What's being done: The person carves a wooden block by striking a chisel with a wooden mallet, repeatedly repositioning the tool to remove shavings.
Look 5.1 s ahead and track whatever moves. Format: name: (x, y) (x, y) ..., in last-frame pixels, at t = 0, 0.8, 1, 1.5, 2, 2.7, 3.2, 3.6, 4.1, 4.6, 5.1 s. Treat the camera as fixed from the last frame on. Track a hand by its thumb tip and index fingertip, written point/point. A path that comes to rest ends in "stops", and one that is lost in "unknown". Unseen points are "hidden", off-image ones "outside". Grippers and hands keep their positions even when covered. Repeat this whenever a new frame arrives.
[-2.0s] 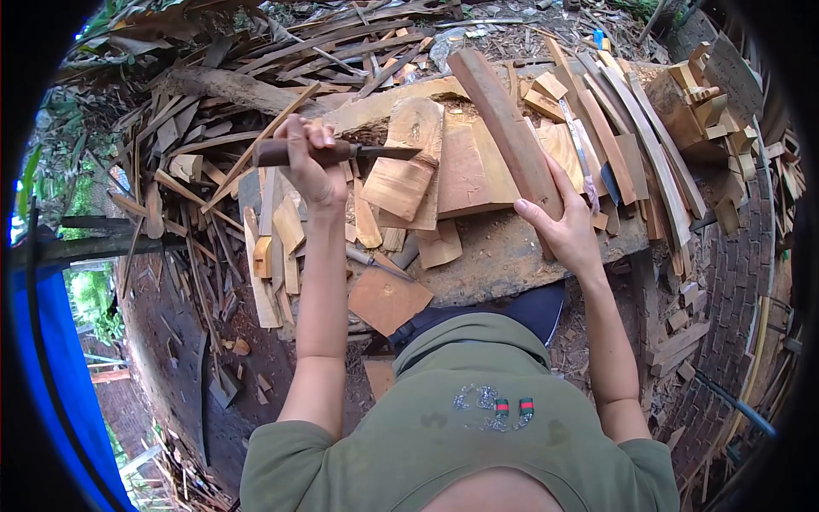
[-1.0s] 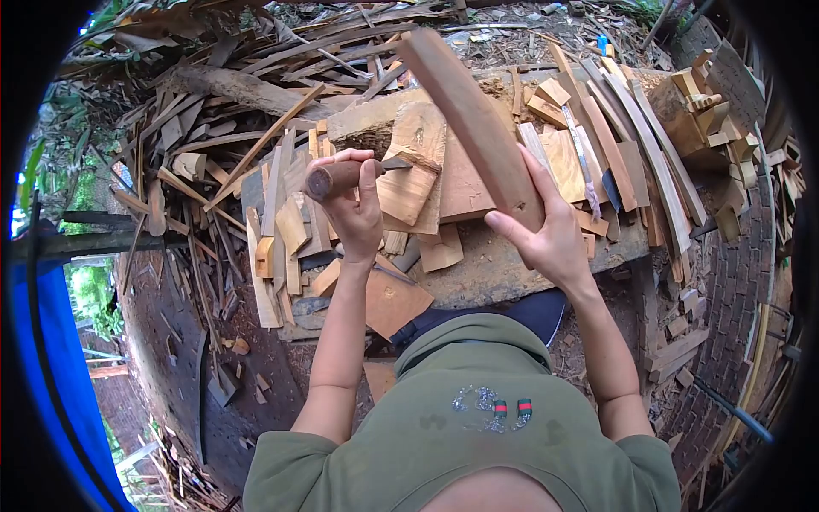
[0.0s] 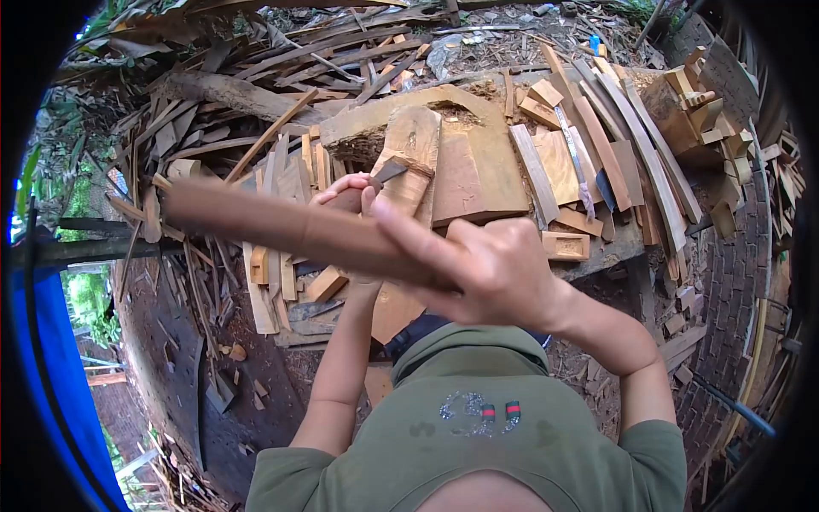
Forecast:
chisel with dark wooden handle: (381, 178) (322, 175) (314, 155) (360, 93) (391, 88) (422, 78) (426, 82) (386, 87) (327, 154) (366, 194) (379, 212)
long wooden mallet stick: (320, 238) (427, 145) (471, 145) (496, 141) (487, 127) (543, 54) (501, 70) (499, 97) (503, 128) (509, 142) (495, 127)
left hand: (371, 188)/(338, 178) (307, 163)/(283, 166) (258, 132)/(265, 141) (322, 61)/(355, 58) (378, 57)/(401, 59) (445, 68)/(429, 63) (449, 72)/(436, 67) (409, 63)/(395, 66) (302, 121)/(301, 130) (397, 172)/(379, 173) (411, 196)/(401, 203)
right hand: (416, 285)/(381, 213) (463, 230)/(482, 148) (491, 225)/(518, 153) (506, 209)/(534, 153) (498, 195)/(524, 138) (529, 81)/(544, 31) (514, 132)/(533, 68) (513, 169)/(539, 110) (513, 200)/(536, 142) (517, 211)/(541, 157) (514, 210)/(540, 144)

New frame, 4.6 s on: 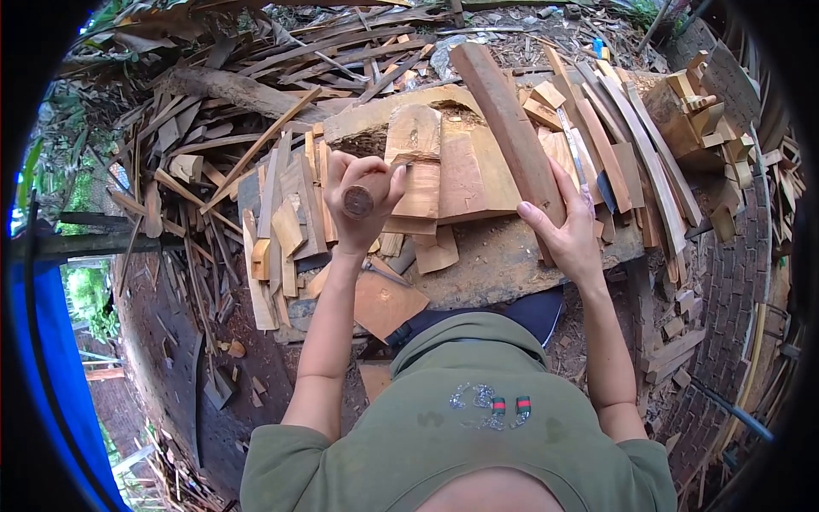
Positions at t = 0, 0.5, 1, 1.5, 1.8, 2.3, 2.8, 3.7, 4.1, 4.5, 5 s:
chisel with dark wooden handle: (371, 189) (383, 207) (395, 215) (409, 185) (406, 216) (374, 219) (349, 106) (395, 84) (406, 83) (418, 78) (392, 87)
long wooden mallet stick: (512, 141) (499, 125) (456, 108) (383, 254) (382, 275) (408, 191) (499, 147) (490, 128) (446, 40) (469, 15) (494, 68)
left hand: (402, 168)/(384, 169) (415, 192)/(405, 198) (434, 210)/(417, 209) (445, 220)/(429, 222) (441, 215)/(424, 218) (411, 204)/(396, 173) (319, 78)/(324, 81) (386, 47)/(403, 71) (432, 64)/(420, 74) (440, 62)/(428, 66) (421, 67)/(410, 77)
right hand: (520, 208)/(543, 156) (517, 206)/(542, 143) (486, 236)/(523, 129) (463, 290)/(436, 232) (458, 307)/(429, 255) (475, 270)/(481, 186) (516, 227)/(547, 163) (506, 199)/(530, 143) (477, 104)/(492, 41) (482, 61)/(494, 2) (510, 129)/(528, 77)

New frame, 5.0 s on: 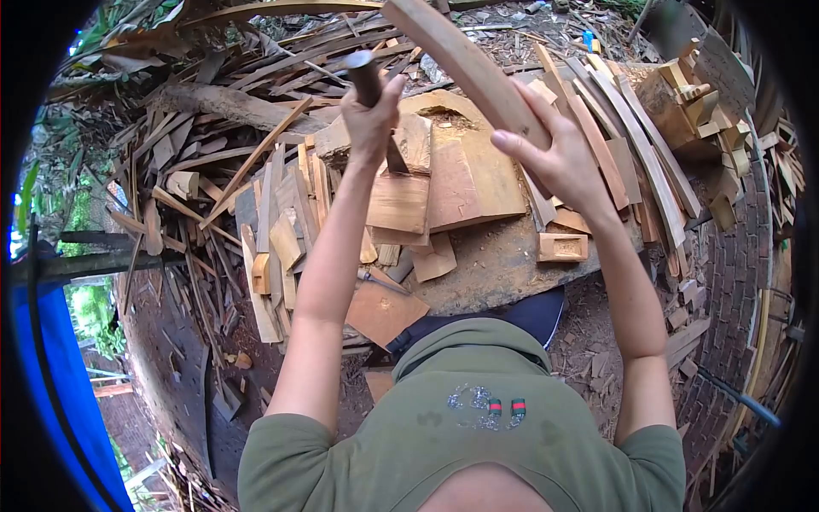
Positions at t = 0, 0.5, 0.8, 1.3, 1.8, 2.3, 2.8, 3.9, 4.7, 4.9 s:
chisel with dark wooden handle: (375, 102) (325, 155) (323, 204) (366, 204) (394, 198) (378, 228) (385, 217) (334, 128) (375, 105) (374, 107)
long wooden mallet stick: (476, 77) (512, 130) (504, 147) (510, 160) (377, 259) (324, 320) (325, 285) (483, 155) stops
left hand: (403, 80)/(393, 90) (306, 148)/(293, 136) (356, 184)/(345, 182) (401, 194)/(393, 199) (419, 237)/(404, 236) (412, 218)/(395, 222) (411, 224)/(392, 228) (300, 93)/(313, 97) (361, 77)/(384, 95) (372, 80)/(383, 96)
right hand: (495, 142)/(512, 83) (524, 189)/(541, 143) (516, 202)/(530, 165) (518, 218)/(536, 174) (468, 314)/(436, 235) (437, 349)/(404, 286) (424, 328)/(399, 258) (501, 228)/(525, 168) stops

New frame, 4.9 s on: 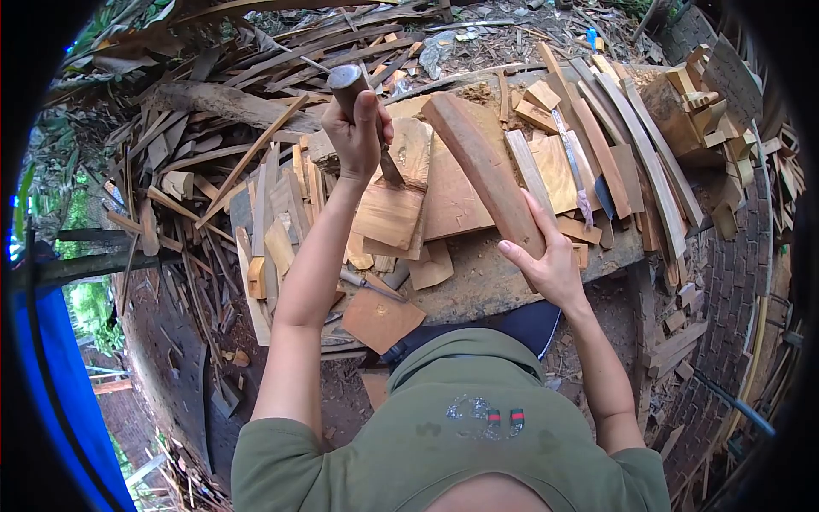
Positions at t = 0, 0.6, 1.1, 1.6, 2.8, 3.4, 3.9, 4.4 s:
chisel with dark wooden handle: (366, 122) (406, 103) (413, 90) (417, 96) (330, 222) (350, 256) (354, 249) (370, 245)
long wooden mallet stick: (488, 175) (445, 60) (540, 35) (476, 56) (502, 161) (475, 168) (460, 171) (313, 350)
left hand: (363, 94)/(377, 107) (435, 74)/(420, 76) (435, 78)/(423, 78) (440, 84)/(427, 80) (352, 213)/(303, 183) (371, 239)/(365, 237) (379, 229)/(371, 227) (384, 256)/(377, 242)
right hand: (502, 246)/(526, 188) (475, 134)/(494, 61) (509, 63)/(516, 30) (514, 124)/(524, 59) (518, 221)/(534, 171) (497, 240)/(517, 174) (485, 252)/(509, 173) (419, 382)/(380, 330)

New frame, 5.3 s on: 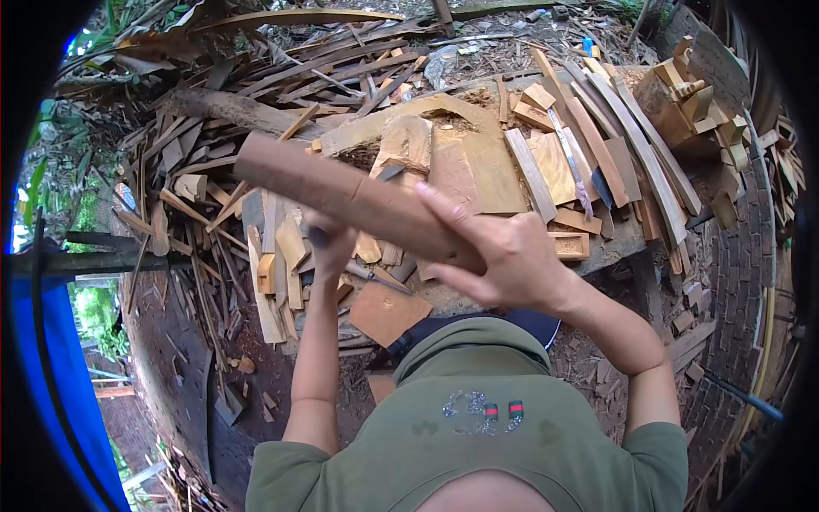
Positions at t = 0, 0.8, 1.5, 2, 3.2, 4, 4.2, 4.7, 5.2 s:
chisel with dark wooden handle: (333, 227) (333, 162) (344, 208) (366, 207) (379, 188) (340, 190) (325, 153) (346, 108) (387, 92)
long wooden mallet stick: (365, 205) (454, 137) (378, 165) (346, 258) (329, 246) (422, 161) (456, 142) (467, 143) (480, 138)
left hand: (360, 215)/(352, 189) (327, 130)/(326, 144) (349, 175)/(347, 184) (374, 189)/(373, 199) (383, 196)/(374, 202) (357, 165)/(353, 173) (322, 121)/(326, 131) (314, 79)/(332, 69) (347, 62)/(397, 81)
right hand: (439, 273)/(422, 186) (483, 207)/(502, 145) (445, 249)/(452, 159) (410, 286)/(371, 235) (411, 286)/(369, 232) (471, 232)/(474, 164) (485, 208)/(501, 146) (493, 205)/(509, 151) (501, 201)/(517, 149)

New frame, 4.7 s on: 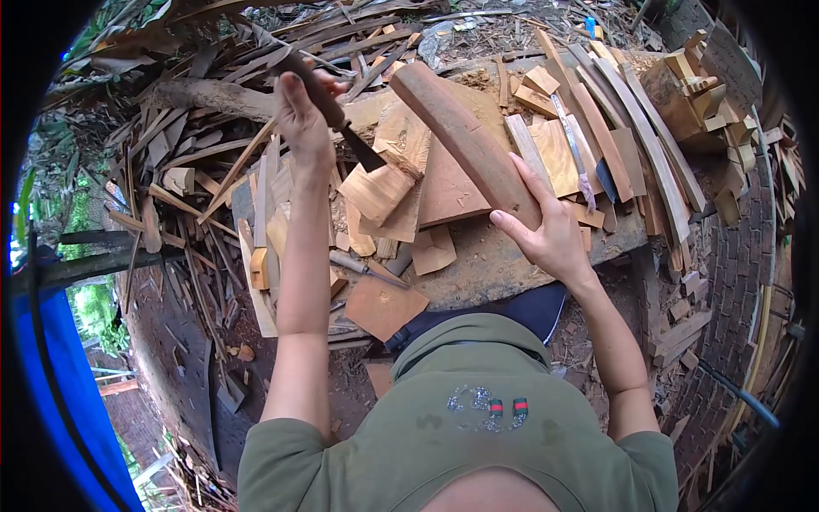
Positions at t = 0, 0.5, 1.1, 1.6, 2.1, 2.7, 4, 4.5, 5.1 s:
chisel with dark wooden handle: (329, 109) (376, 89) (420, 83) (436, 79) (439, 82) (320, 135) (330, 195) (365, 191) (362, 197)
long wooden mallet stick: (468, 146) (483, 141) (576, 82) (501, 55) (539, 46) (526, 111) (437, 141) (308, 271) (327, 259)
left hand: (289, 79)/(312, 63) (327, 58)/(387, 73) (455, 73)/(439, 72) (463, 68)/(453, 60) (463, 77)/(452, 68) (291, 84)/(293, 102) (353, 178)/(339, 181) (360, 203)/(348, 197) (366, 210)/(351, 207)
right hand: (496, 217)/(515, 155) (504, 213)/(524, 153) (541, 137)/(571, 55) (520, 121)/(535, 59) (532, 120)/(541, 53) (540, 177)/(554, 126) (467, 245)/(491, 150) (411, 320)/(371, 249) (404, 304)/(371, 236)

